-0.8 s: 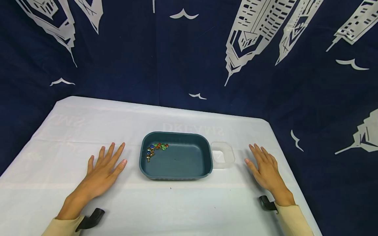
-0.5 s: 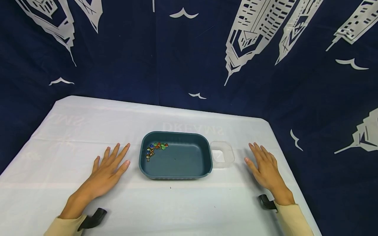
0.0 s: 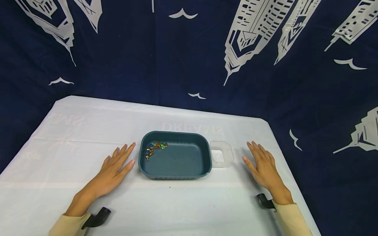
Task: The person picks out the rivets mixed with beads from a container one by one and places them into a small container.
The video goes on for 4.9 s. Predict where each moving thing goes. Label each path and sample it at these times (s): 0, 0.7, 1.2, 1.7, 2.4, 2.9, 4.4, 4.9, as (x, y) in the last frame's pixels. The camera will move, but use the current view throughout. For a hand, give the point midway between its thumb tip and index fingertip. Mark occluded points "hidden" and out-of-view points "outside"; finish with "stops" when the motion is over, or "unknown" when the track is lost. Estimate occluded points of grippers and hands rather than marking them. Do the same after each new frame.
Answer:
left hand: (139, 153) (142, 153) (144, 155) stops
right hand: (249, 151) (245, 149) (237, 147) (226, 144) (213, 144) (203, 144) (171, 150) (161, 152)

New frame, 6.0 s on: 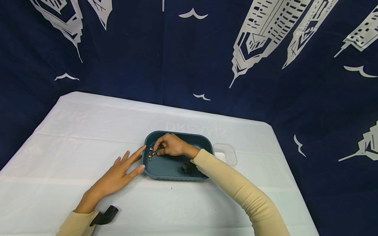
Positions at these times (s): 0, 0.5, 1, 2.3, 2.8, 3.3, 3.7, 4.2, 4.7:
small metal rivet: (155, 153) (155, 153) (156, 154) (160, 153) (162, 150) (167, 148) (172, 145) (182, 145) (192, 146)
right hand: (160, 153) (159, 154) (160, 155) (163, 154) (166, 151) (171, 149) (175, 146) (185, 146) (195, 147)

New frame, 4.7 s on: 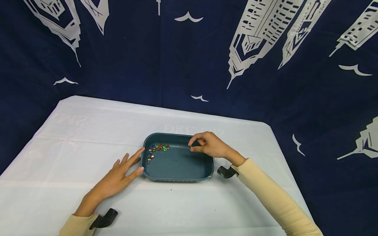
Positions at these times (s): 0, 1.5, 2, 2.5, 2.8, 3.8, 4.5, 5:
small metal rivet: (190, 147) (207, 150) (211, 150) (214, 150) (215, 150) (217, 151) hidden hidden
right hand: (194, 148) (210, 151) (214, 151) (218, 151) stops

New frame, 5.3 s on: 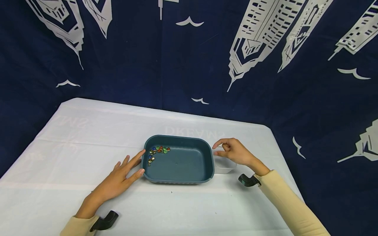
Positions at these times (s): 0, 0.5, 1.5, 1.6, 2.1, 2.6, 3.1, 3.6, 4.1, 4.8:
right hand: (218, 152) (213, 151) (202, 150) (200, 150) (194, 149) (188, 150) (182, 150) (176, 151) (169, 154) (165, 152)

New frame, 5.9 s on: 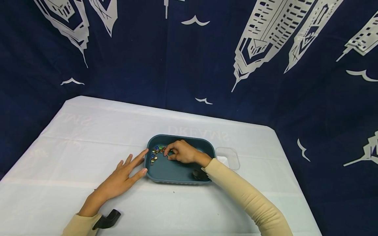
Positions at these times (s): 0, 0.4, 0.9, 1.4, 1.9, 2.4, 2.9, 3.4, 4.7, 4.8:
small metal rivet: (167, 157) (168, 157) (170, 156) (172, 154) (176, 153) (181, 151) (187, 149) (197, 148) (211, 150) (212, 151)
right hand: (169, 158) (170, 158) (172, 157) (175, 155) (179, 153) (184, 152) (190, 150) (200, 149) (214, 152) (215, 152)

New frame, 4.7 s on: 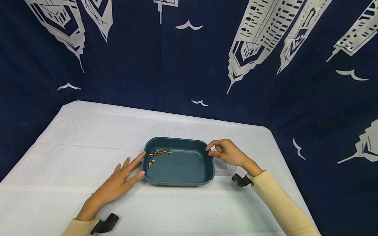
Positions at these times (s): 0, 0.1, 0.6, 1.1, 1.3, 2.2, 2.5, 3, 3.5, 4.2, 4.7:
small metal rivet: (208, 151) (209, 152) (213, 152) (215, 152) (215, 153) (218, 160) (218, 160) hidden hidden hidden hidden
right hand: (211, 153) (212, 153) (217, 152) (218, 154) (219, 154) (218, 153) (217, 153) (214, 153) (211, 153) (200, 152) (191, 152)

